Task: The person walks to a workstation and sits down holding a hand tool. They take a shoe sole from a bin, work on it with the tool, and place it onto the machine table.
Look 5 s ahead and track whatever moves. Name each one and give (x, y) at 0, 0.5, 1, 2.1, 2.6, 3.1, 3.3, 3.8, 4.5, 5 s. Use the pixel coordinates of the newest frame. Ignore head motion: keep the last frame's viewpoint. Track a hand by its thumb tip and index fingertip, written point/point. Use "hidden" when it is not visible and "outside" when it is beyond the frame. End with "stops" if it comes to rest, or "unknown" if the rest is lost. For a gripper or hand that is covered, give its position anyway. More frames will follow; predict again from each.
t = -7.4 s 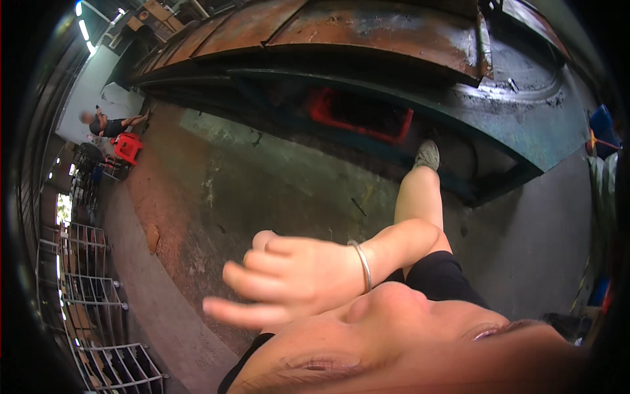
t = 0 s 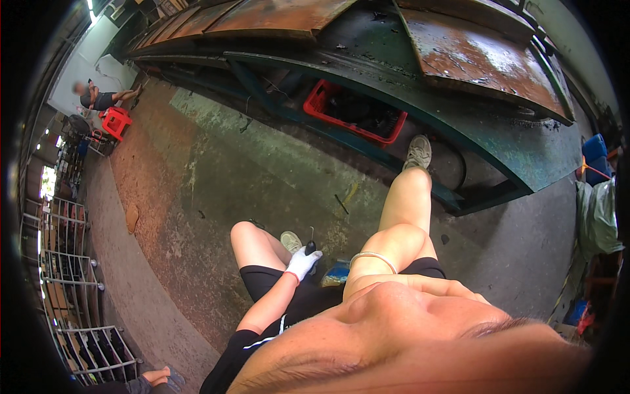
black-handled hook tool: (311, 246) (315, 248) (316, 251) (323, 262) (327, 263) (327, 261) (327, 262) stops
left hand: (321, 252)/(316, 256) (325, 252)/(318, 254) (326, 259)/(320, 258) (335, 270)/(328, 268) (340, 270)/(332, 271) (337, 267)/(332, 270) (338, 269)/(332, 271) (336, 272)/(329, 272) stops

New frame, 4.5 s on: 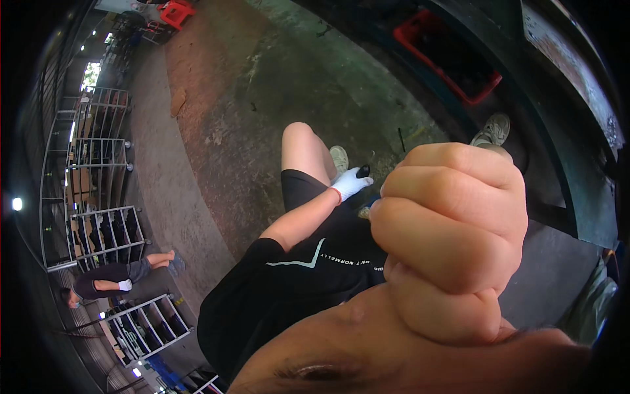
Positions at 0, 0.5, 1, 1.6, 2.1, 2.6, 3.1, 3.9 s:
right hand: (353, 254)/(399, 262) (362, 217)/(400, 232) (366, 235)/(402, 241) (493, 206)/(566, 207) (542, 390)/(592, 307) unknown

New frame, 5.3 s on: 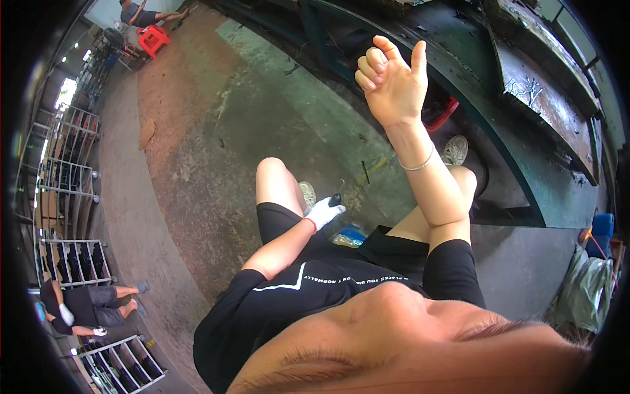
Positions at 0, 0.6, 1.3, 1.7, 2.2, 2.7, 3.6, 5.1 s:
black-handled hook tool: (336, 200) (336, 201) (336, 201) (337, 202) (336, 204) (335, 205) (338, 216) (351, 204)
left hand: (344, 208)/(337, 202) (344, 209)/(338, 208) (345, 210)/(338, 208) (346, 210)/(338, 211) (345, 212)/(337, 212) (344, 214)/(335, 215) (346, 226)/(339, 226) (358, 209)/(358, 205)
right hand: (424, 45)/(378, 43) (547, 219)/(545, 131) (544, 322)/(558, 233) (540, 301)/(553, 218) (525, 305)/(553, 258) (518, 322)/(534, 278) (492, 376)/(497, 387) (357, 210)/(369, 195)

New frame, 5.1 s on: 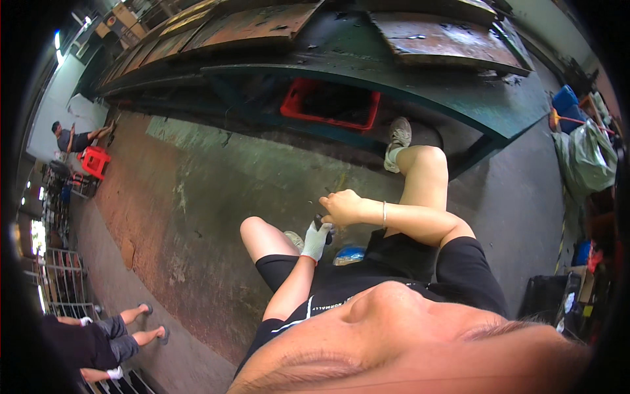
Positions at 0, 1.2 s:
black-handled hook tool: (320, 222) (434, 125)
left hand: (330, 224)/(328, 220) (345, 230)/(343, 225)
right hand: (325, 222)/(328, 206) (437, 101)/(431, 88)

